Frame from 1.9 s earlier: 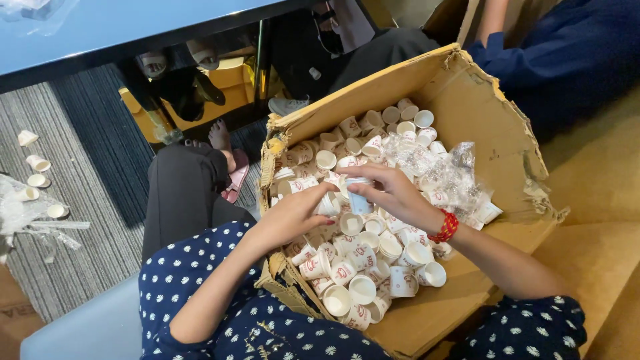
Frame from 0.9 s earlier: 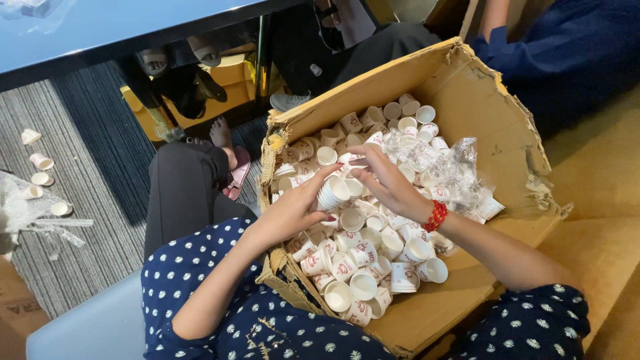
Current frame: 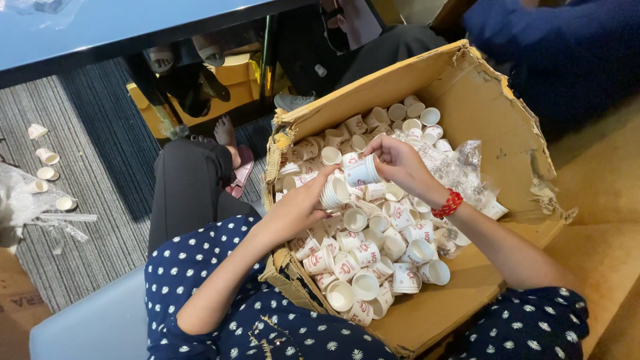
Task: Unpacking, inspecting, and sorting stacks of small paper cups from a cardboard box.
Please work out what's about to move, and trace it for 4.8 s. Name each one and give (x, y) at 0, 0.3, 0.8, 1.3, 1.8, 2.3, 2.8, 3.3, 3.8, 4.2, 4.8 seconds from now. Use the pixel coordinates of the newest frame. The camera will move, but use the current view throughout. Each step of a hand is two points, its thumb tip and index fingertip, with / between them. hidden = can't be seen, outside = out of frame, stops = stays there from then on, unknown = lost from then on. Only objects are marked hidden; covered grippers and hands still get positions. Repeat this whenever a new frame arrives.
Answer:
tall stack of paper cups: (334, 192) (332, 193) (336, 191) (334, 191) (335, 191) (336, 190) (334, 188) (332, 193) (331, 195) (330, 194) (323, 176)
short stack of paper cups: (362, 171) (351, 183) hidden hidden hidden hidden hidden hidden hidden hidden hidden
left hand: (321, 213)/(336, 163) (321, 213)/(335, 162) (323, 213)/(333, 162) (324, 216)/(332, 162) (323, 215)/(332, 162) (322, 216)/(332, 162) (321, 212)/(334, 163) (321, 216)/(336, 169) (313, 212)/(336, 172) (312, 211)/(337, 172) (308, 199)/(322, 156)
right hand: (371, 163)/(366, 156) (362, 171)/(364, 169) (365, 160)/(360, 168) (353, 207)/(344, 193) (342, 217)/(337, 202) (353, 251)/(336, 211) (363, 252)/(338, 216) (343, 251)/(325, 218) (351, 248)/(327, 220) (355, 257)/(327, 231) (359, 203)/(348, 184)

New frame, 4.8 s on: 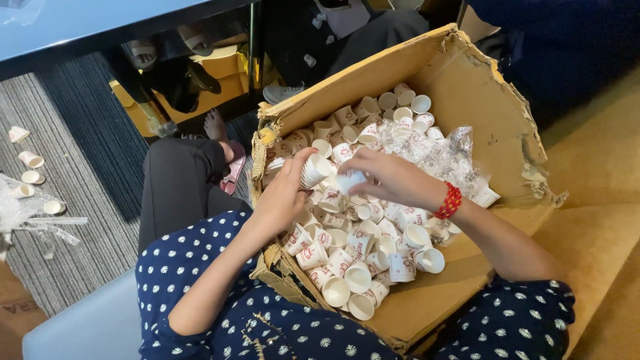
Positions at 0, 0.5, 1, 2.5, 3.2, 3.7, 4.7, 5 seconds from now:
tall stack of paper cups: (314, 171) (321, 180) (322, 182) (321, 174) (328, 179) (327, 179) (325, 182) (326, 186)
small bunch of paper cups: (351, 181) (354, 157) (351, 155) (344, 182) (359, 158) (347, 157) hidden hidden
left hand: (300, 194)/(312, 151) (303, 200)/(323, 160) (316, 204)/(323, 161) (319, 199)/(316, 148) (322, 208)/(329, 157) (322, 207)/(329, 155) (323, 212)/(328, 156) (324, 213)/(330, 159)
right hand: (351, 198)/(340, 178) (353, 168)/(355, 144) (351, 169)/(362, 147) (345, 196)/(339, 175) (349, 175)/(352, 148) (353, 160)/(344, 142) (346, 195)/(349, 179) (364, 185)/(356, 166)

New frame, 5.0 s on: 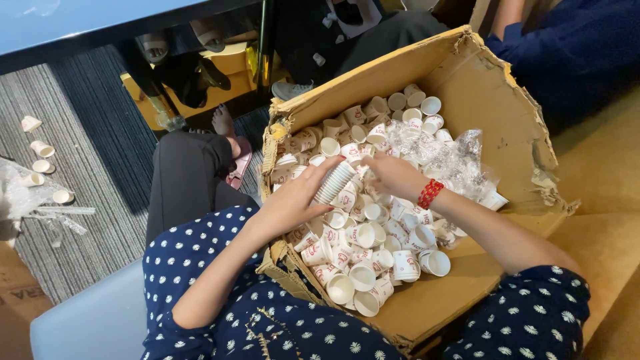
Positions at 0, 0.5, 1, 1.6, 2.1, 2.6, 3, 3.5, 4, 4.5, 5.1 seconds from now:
white paper cup with red print: hidden hidden hidden hidden (361, 150) (343, 164) hidden hidden hidden hidden hidden
short stack of paper cups: hidden hidden hidden hidden hidden hidden hidden hidden (369, 142) (385, 127) (390, 124)
right hand: (371, 182)/(364, 163) (363, 149)/(353, 154) (359, 161)/(345, 150) (344, 167)/(331, 154) (368, 163)/(355, 143) (363, 174)/(346, 148) (354, 195)/(354, 178) (362, 201)/(353, 179) (360, 155)/(364, 139) (390, 114)/(377, 115) (408, 97)/(385, 106)

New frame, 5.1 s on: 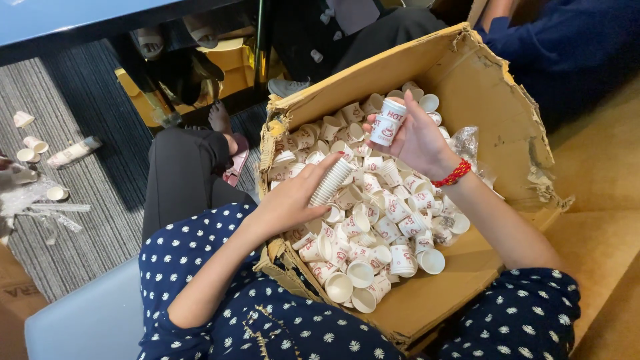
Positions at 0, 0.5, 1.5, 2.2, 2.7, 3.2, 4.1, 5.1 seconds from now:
tall stack of paper cups: (331, 182) (335, 182) (332, 173) (332, 174) (333, 175) (332, 175) (334, 166) (335, 167)
short stack of paper cups: (388, 122) (364, 149) hidden hidden hidden hidden hidden hidden
short stack of paper cups: hidden hidden hidden hidden (373, 129) (350, 158) hidden hidden
left hand: (325, 211)/(336, 151) (326, 214)/(335, 150) (321, 210)/(328, 144) (321, 210)/(327, 145) (322, 212)/(332, 148) (320, 210)/(332, 150) (321, 206)/(325, 143) (320, 207)/(327, 147)
right hand: (406, 95)/(383, 104) (367, 137)/(350, 131) (340, 196)/(333, 174) (346, 204)/(335, 182) (382, 125)/(370, 104) (356, 161)/(336, 132) (357, 211)/(347, 199) (381, 135)/(357, 116)

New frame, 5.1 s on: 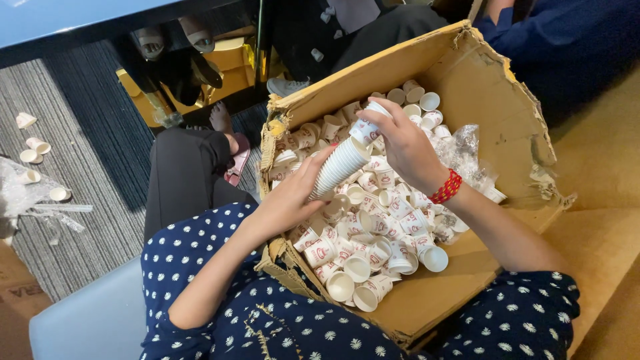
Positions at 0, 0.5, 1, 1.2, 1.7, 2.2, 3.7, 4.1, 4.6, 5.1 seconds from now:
tall stack of paper cups: (340, 166) (338, 164) (338, 156) (327, 153) (203, 112) (65, 1) outside outside outside outside
clear plastic sleeve: hidden hidden hidden hidden hidden hidden (88, 111) outside outside outside
left hand: (325, 206)/(332, 146) (330, 200)/(327, 143) (335, 195)/(318, 131) (287, 170)/(299, 116) (165, 113)/(175, 73) outside (71, 26)/(106, 54) outside (68, 6)/(66, 11) (83, 41)/(77, 27)
right hand: (385, 134)/(361, 116) (388, 139)/(363, 112) (364, 157)/(349, 124) (358, 161)/(353, 123) (261, 154)/(261, 107) (104, 46)/(77, 5) (93, 12)/outside outside outside (114, 19)/outside

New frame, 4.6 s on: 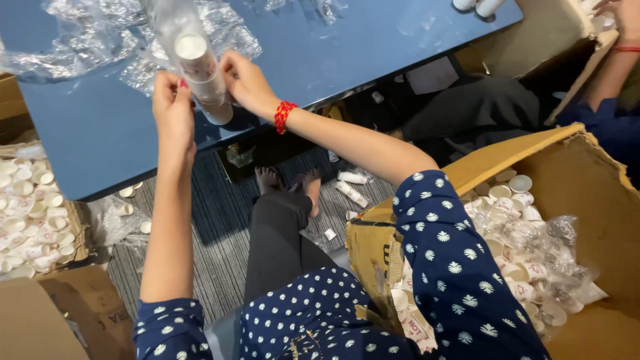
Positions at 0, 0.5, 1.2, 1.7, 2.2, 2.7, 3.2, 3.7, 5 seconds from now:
tall stack of paper cups: (204, 79) (197, 72) (457, 300) (507, 302) (472, 280) (481, 296) (481, 259) (456, 316) hidden
clear plastic sleeve: (190, 50) (193, 69) (411, 253) (481, 275) (446, 255) (453, 271) (466, 246) (436, 295) hidden
left hand: (186, 83)/(185, 88) (195, 112)/(192, 101) (385, 200)/(386, 204) (479, 295)/(475, 229) (459, 275)/(450, 224) (456, 290)/(459, 240) (432, 250)/(433, 208) (455, 304)/(469, 259) (193, 173)/(141, 161)
right hand: (217, 68)/(221, 71) (221, 90)/(209, 75) (438, 187)/(438, 185) (515, 263)/(516, 258) (488, 284)/(496, 282) (474, 285)/(477, 276) (524, 242)/(507, 228) (481, 245)/(466, 241) (479, 231)/(470, 224)

